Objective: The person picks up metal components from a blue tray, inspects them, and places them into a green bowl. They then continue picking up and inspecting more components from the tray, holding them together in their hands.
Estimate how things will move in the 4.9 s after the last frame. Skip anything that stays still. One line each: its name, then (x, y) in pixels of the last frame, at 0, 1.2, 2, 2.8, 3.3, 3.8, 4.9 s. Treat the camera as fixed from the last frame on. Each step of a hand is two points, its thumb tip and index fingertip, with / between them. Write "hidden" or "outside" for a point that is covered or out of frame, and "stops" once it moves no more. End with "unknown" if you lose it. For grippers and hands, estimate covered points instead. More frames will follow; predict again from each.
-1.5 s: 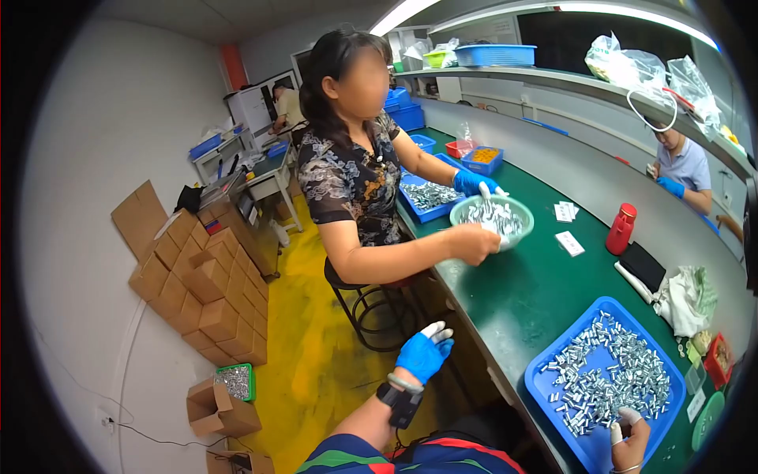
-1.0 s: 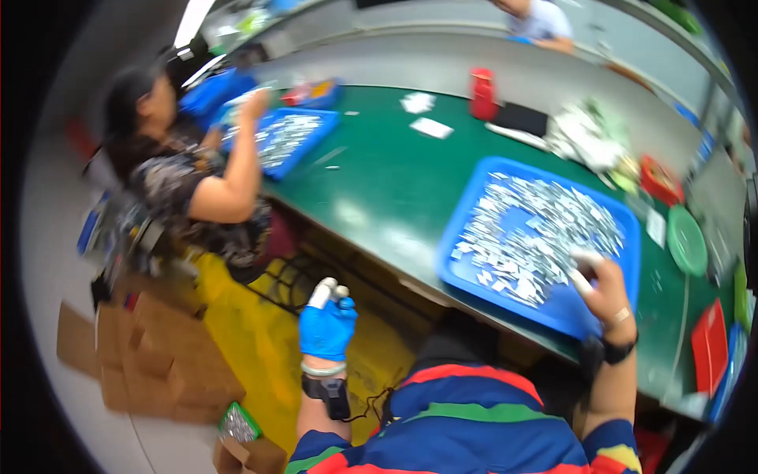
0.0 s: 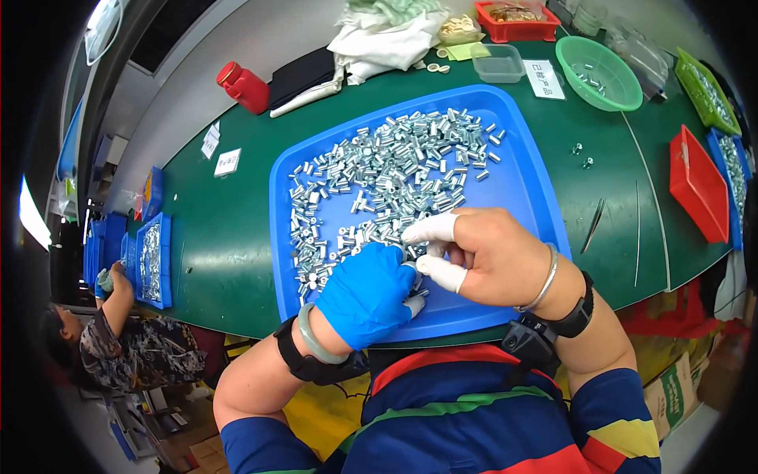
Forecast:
pale green strainer bowl: (104, 281) (104, 281) (104, 281) (104, 281) (104, 281) (104, 281) (241, 220)
small silver metal sleeve: hidden hidden (360, 325) hidden hidden (245, 220) (245, 220)
small silver metal sleeve: hidden hidden (379, 334) hidden hidden hidden (250, 240)
left hand: (418, 297)/(408, 282) (435, 284)/(436, 284) (375, 337)/(373, 321) (303, 303)/(310, 295) (218, 266)/(224, 253) (238, 260)/(232, 240) (256, 282)/(243, 265)
right hand: (429, 265)/(408, 238) (429, 268)/(409, 244) (449, 273)/(425, 245) (445, 268)/(427, 242) (461, 266)/(443, 243) (459, 269)/(441, 245) (460, 265)/(449, 243)

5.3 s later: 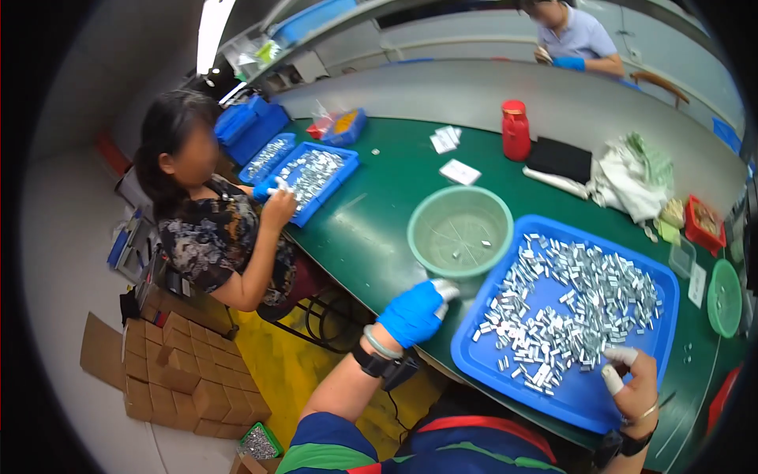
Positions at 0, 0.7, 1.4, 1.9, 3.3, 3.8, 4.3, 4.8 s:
left hand: (441, 300)/(450, 289) (376, 364)/(393, 353) (383, 352)/(402, 342) (365, 346)/(371, 324) (487, 354)/(492, 341) (489, 359)/(494, 347) (496, 348)/(498, 331) (500, 340)/(509, 323)

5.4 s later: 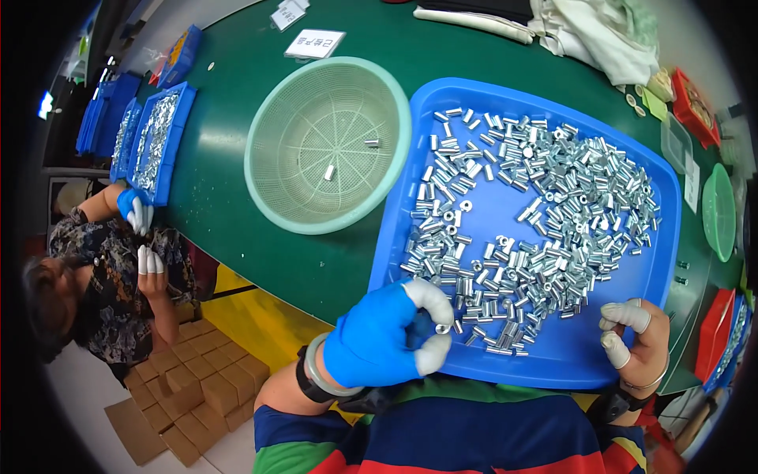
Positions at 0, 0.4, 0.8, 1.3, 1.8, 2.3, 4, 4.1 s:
handful of silver metal sleeves: (441, 328) (443, 311) (447, 289) (451, 253) (460, 250) hidden hidden hidden
left hand: (443, 343)/(445, 319) (445, 306)/(455, 299) (466, 300)/(463, 278) (473, 273)/(471, 251) (499, 264)/(499, 245) (486, 293)/(498, 278) (520, 349)/(523, 344) (525, 343)/(526, 340)
right hand: (604, 338)/(610, 311) (596, 342)/(602, 317) (593, 348)/(598, 321) (588, 355)/(592, 327) (585, 360)/(590, 331) (586, 358)/(591, 329) (588, 365)/(587, 353) (594, 361)/(594, 349)

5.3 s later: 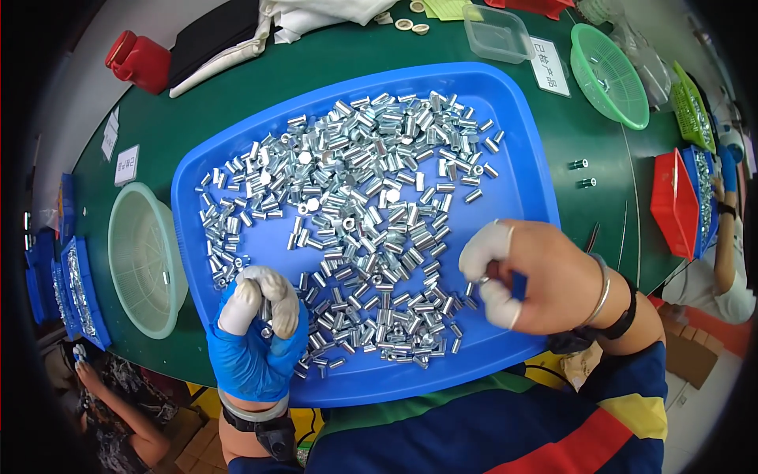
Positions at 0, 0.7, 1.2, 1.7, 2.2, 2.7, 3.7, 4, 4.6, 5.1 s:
handful of silver metal sleeves: (265, 325) (275, 327) (275, 335) (270, 332) (312, 321) (290, 320) (276, 320) (271, 318) (244, 313) (248, 304)
left hand: (240, 285)/(265, 291) (258, 288)/(287, 285) (263, 290)/(295, 286) (254, 291)/(284, 291) (289, 272)/(331, 273) (260, 265)/(293, 281) (246, 270)/(279, 279) (242, 269)/(275, 271) (216, 277)/(240, 279) (219, 272)/(241, 271)
right hand: (479, 304)/(469, 282) (477, 323)/(470, 312) (421, 329)/(411, 324) (424, 368)/(401, 346) (382, 355)/(347, 337) (405, 338)/(386, 324) (463, 370)/(442, 362) (455, 354)/(436, 360) (421, 278)/(413, 260) (402, 280)/(400, 261)

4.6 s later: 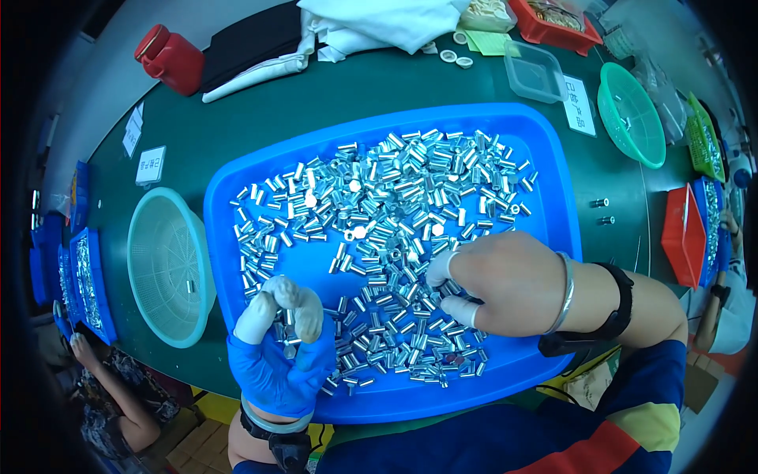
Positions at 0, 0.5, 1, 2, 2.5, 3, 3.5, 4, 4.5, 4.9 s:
handful of silver metal sleeves: (285, 333) (293, 324) (295, 326) (339, 327) (311, 334) (307, 331) (309, 331) (354, 340) (315, 334) (325, 342)
left hand: (257, 296)/(283, 300) (264, 293)/(287, 293) (270, 294)/(292, 290) (313, 295)/(346, 299) (286, 291)/(316, 302) (277, 295)/(306, 299) (280, 297)/(310, 293) (335, 291)/(373, 298) (288, 284)/(324, 303) (305, 292)/(342, 313)
right hand: (454, 303)/(447, 287) (435, 305)/(433, 287) (434, 298)/(431, 283) (421, 332)/(388, 279) (468, 290)/(444, 261) (441, 308)/(424, 293) (444, 308)/(422, 296) (417, 362)/(403, 323) (431, 307)/(419, 300) (430, 276)/(420, 253)

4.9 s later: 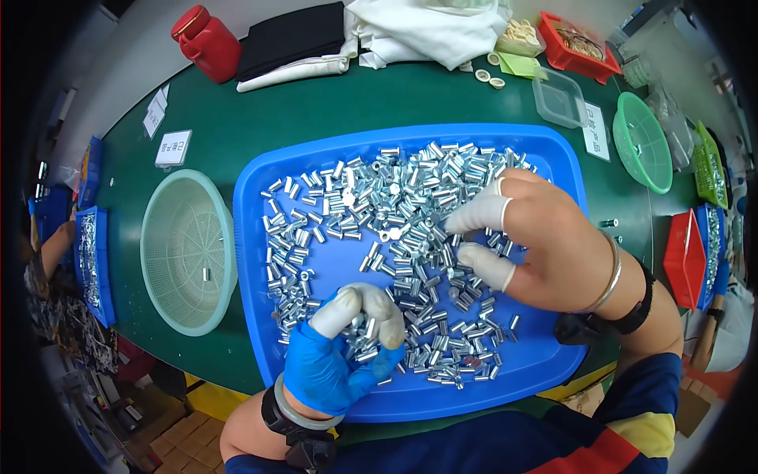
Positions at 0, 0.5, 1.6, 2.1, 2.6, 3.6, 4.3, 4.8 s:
handful of silver metal sleeves: (360, 339) (339, 331) (355, 334) (358, 326) (341, 318) (351, 324) stops
small silver flanged sleeve: hidden hidden hidden hidden hidden (529, 350) (541, 357) (548, 330)
left hand: (343, 289)/(380, 311) (315, 292)/(343, 310) (333, 283)/(365, 297) (336, 274)/(367, 284) (318, 269)/(346, 278) (328, 276)/(359, 286) (336, 274)/(368, 279) (334, 277)/(365, 284)
right hand: (465, 282)/(461, 259) (437, 282)/(441, 261) (528, 365)/(512, 354) (513, 370)/(514, 352) (533, 359)/(536, 343) (524, 362)/(519, 343) (529, 368)/(534, 351) (539, 354)/(522, 324)

